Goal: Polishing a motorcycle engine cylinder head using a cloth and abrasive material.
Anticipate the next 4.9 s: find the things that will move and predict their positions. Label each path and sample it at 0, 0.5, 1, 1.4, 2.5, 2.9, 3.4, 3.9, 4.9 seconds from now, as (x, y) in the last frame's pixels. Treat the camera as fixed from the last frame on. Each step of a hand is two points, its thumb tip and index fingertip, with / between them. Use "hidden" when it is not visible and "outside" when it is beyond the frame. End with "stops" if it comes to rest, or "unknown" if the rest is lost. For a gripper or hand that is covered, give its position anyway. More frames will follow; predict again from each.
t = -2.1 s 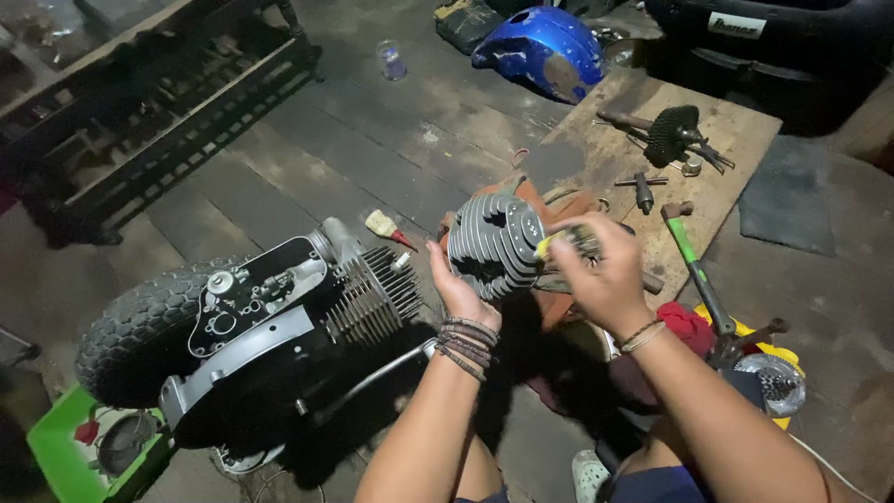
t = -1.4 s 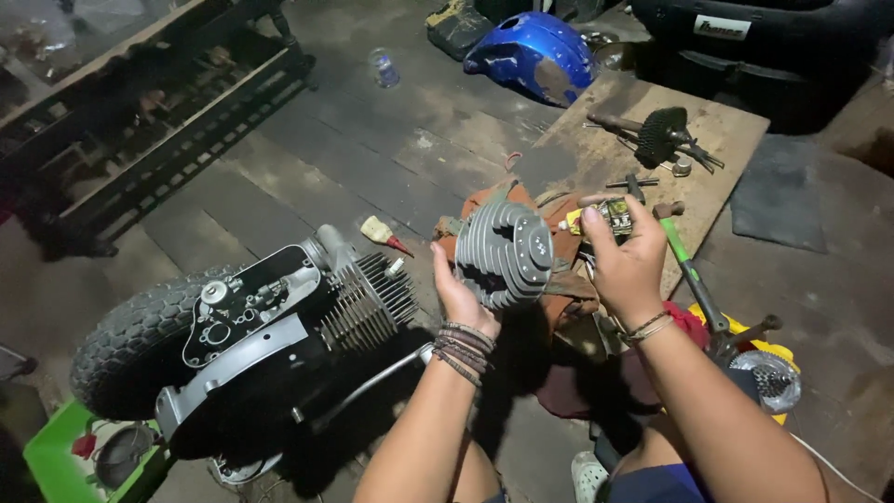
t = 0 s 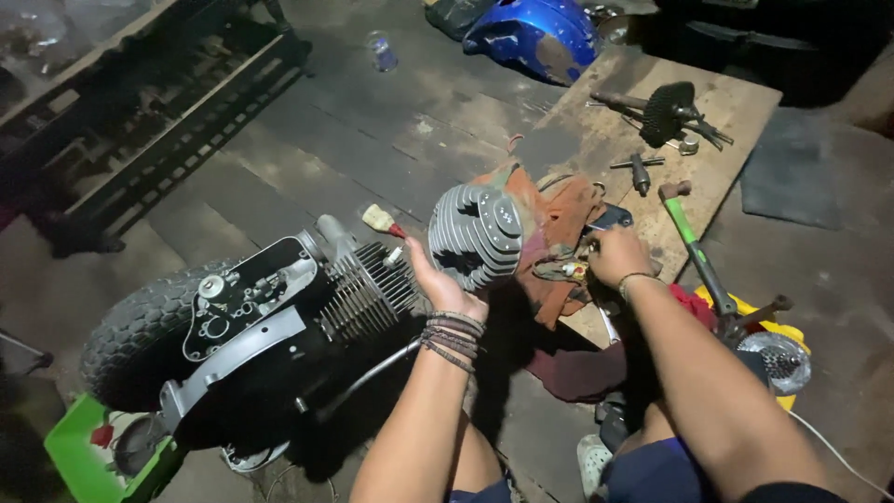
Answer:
left hand: (404, 236)/(443, 221) (419, 228)/(457, 217) (415, 234)/(456, 224) (413, 233)/(455, 226) (426, 226)/(455, 221) (419, 229)/(450, 223) (420, 227)/(455, 224) (424, 224)/(463, 222) (432, 229)/(464, 225)
right hand: (590, 255)/(588, 244) (502, 273)/(509, 196) (493, 281)/(500, 207) (491, 285)/(494, 212) (498, 269)/(503, 198) (494, 271)/(494, 207) (505, 255)/(509, 194) (497, 253)/(506, 193) (502, 251)/(517, 184)

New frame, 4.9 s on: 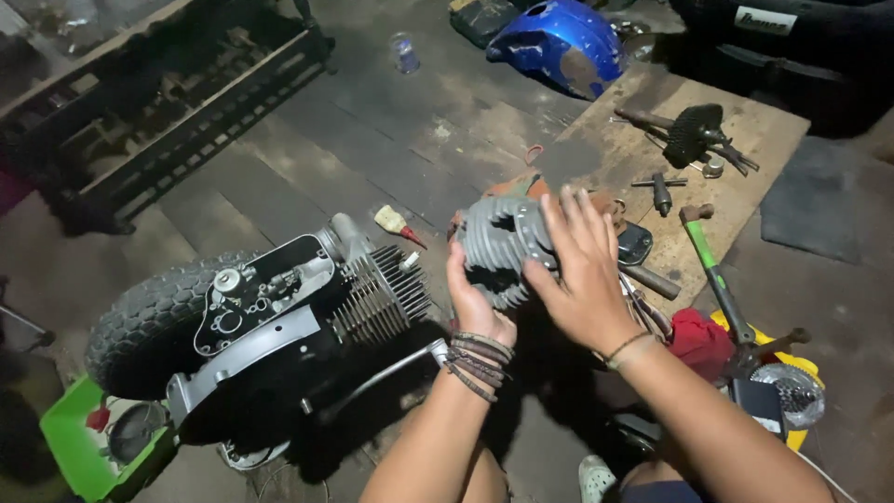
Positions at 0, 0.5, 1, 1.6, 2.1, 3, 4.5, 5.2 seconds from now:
finned grey metal cylinder head: (504, 247) (497, 248) (485, 244) (497, 248) (491, 245) (493, 243) stops
left hand: (449, 234)/(481, 232) (443, 236)/(475, 232) (427, 228)/(461, 226) (443, 237)/(474, 232) stops
right hand: (521, 261)/(540, 195) (520, 268)/(533, 204) (504, 294)/(519, 216) (510, 269)/(527, 200) (505, 286)/(520, 211) (523, 258)/(532, 197) (515, 252)/(527, 192) (506, 260)/(521, 196)

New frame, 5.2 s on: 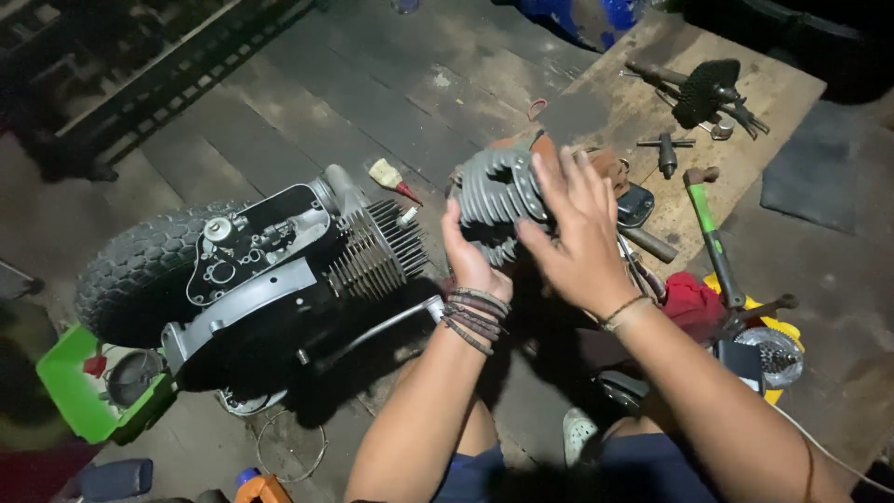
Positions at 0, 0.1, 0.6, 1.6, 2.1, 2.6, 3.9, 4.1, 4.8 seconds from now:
finned grey metal cylinder head: (501, 203) (503, 205) (494, 202) (498, 208) (484, 206) (477, 203) (497, 204) (480, 199) (502, 205)
left hand: (444, 192)/(475, 190) (446, 193)/(476, 191) (434, 190)/(470, 188) (443, 198)/(472, 195) (429, 194)/(458, 190) (422, 195)/(454, 190) (439, 193)/(471, 196) (419, 191)/(453, 190) (446, 194)/(477, 195)
right hand: (514, 223)/(532, 155) (516, 228)/(535, 157) (514, 244)/(532, 171) (505, 233)/(535, 152) (493, 263)/(517, 177) (487, 265)/(505, 183) (514, 229)/(543, 153) (491, 273)/(521, 183) (513, 235)/(544, 150)

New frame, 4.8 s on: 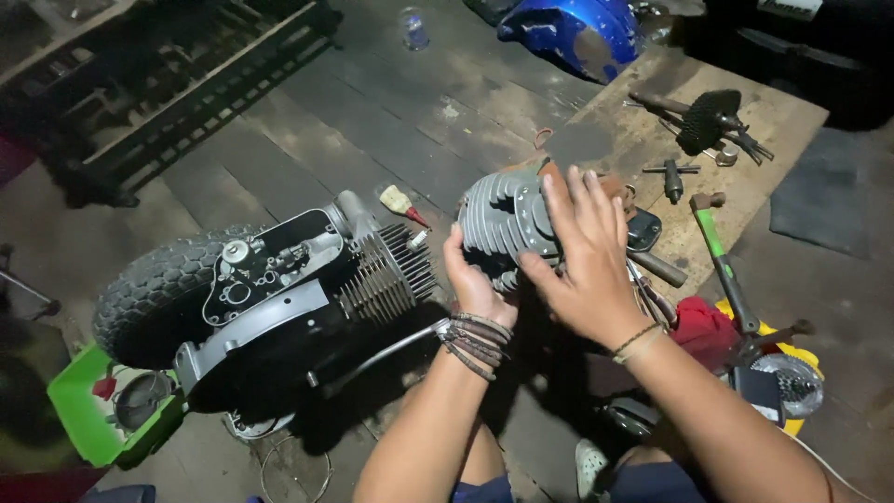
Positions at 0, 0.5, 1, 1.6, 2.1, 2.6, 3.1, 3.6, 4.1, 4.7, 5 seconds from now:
finned grey metal cylinder head: (506, 226) (499, 225) (497, 228) (471, 220) (504, 230) (484, 225) (485, 223) (481, 225) (489, 222) (494, 221) (503, 225)
left hand: (451, 216)/(481, 217) (444, 220)/(474, 219) (439, 212)/(473, 214) (409, 217)/(457, 203) (448, 218)/(493, 200) (429, 220)/(474, 196) (431, 218)/(475, 199) (429, 222)/(472, 198) (435, 224)/(471, 205) (443, 228)/(473, 211) (463, 230)/(495, 214)
right hand: (516, 256)/(545, 175) (504, 256)/(524, 178) (503, 276)/(513, 199) (517, 310)/(508, 232) (509, 308)/(496, 241) (516, 311)/(502, 245) (524, 300)/(514, 239) (516, 310)/(505, 244) (493, 299)/(497, 219) (494, 297)/(520, 207) (496, 261)/(533, 176)

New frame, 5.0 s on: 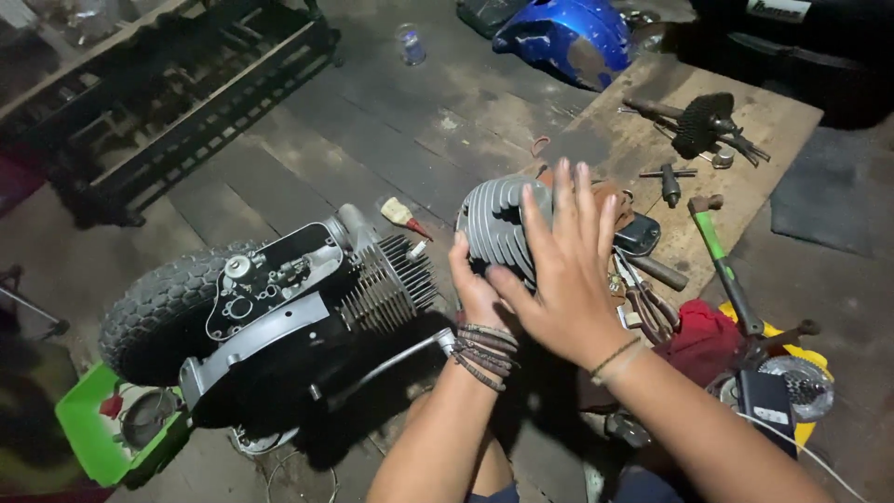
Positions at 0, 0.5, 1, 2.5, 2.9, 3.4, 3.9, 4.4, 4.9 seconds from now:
finned grey metal cylinder head: (500, 231) (495, 232) (502, 232) (492, 242) (484, 244) (489, 244) (494, 249) stops
left hand: (460, 237)/(492, 220) (455, 243)/(486, 224) (462, 240)/(493, 221) (440, 248)/(475, 231) (434, 252)/(473, 235) (434, 252)/(471, 225) (432, 251)/(468, 229) (444, 248)/(474, 234) (442, 237)/(484, 222)
right hand: (492, 266)/(527, 182) (497, 284)/(536, 197) (506, 288)/(546, 202) (506, 311)/(510, 230) (481, 324)/(501, 239) (482, 288)/(499, 212) (485, 290)/(493, 210) (488, 291)/(486, 217) (499, 305)/(482, 249)

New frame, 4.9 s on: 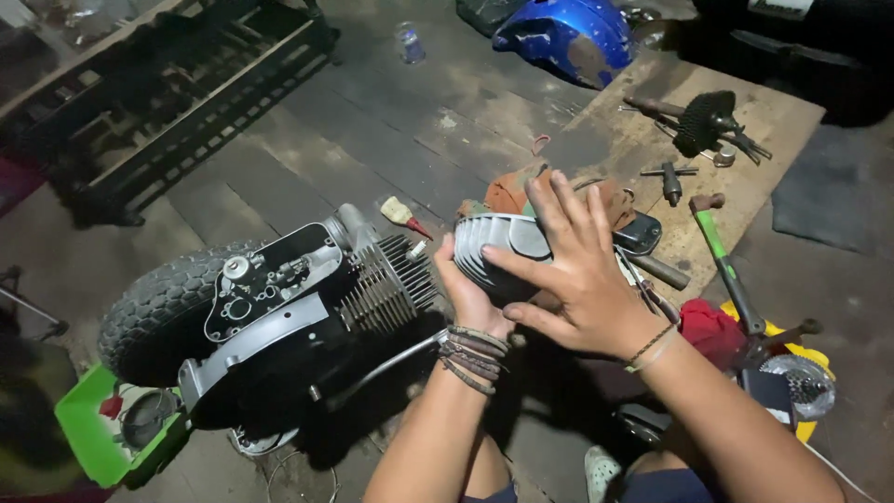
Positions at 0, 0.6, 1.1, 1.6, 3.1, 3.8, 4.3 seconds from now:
finned grey metal cylinder head: (501, 254) (487, 254) (491, 249) (478, 250) (471, 246) (494, 252) (483, 250)
left hand: (445, 240)/(487, 225) (422, 242)/(464, 221) (429, 249)/(465, 226) (416, 248)/(454, 225) (434, 259)/(470, 238) (401, 297)/(434, 278) (430, 244)/(471, 219)
right hand: (502, 308)/(486, 252) (540, 297)/(520, 255) (533, 276)/(535, 218) (520, 292)/(521, 231) (460, 313)/(490, 227) (477, 299)/(491, 227) (508, 297)/(489, 250)

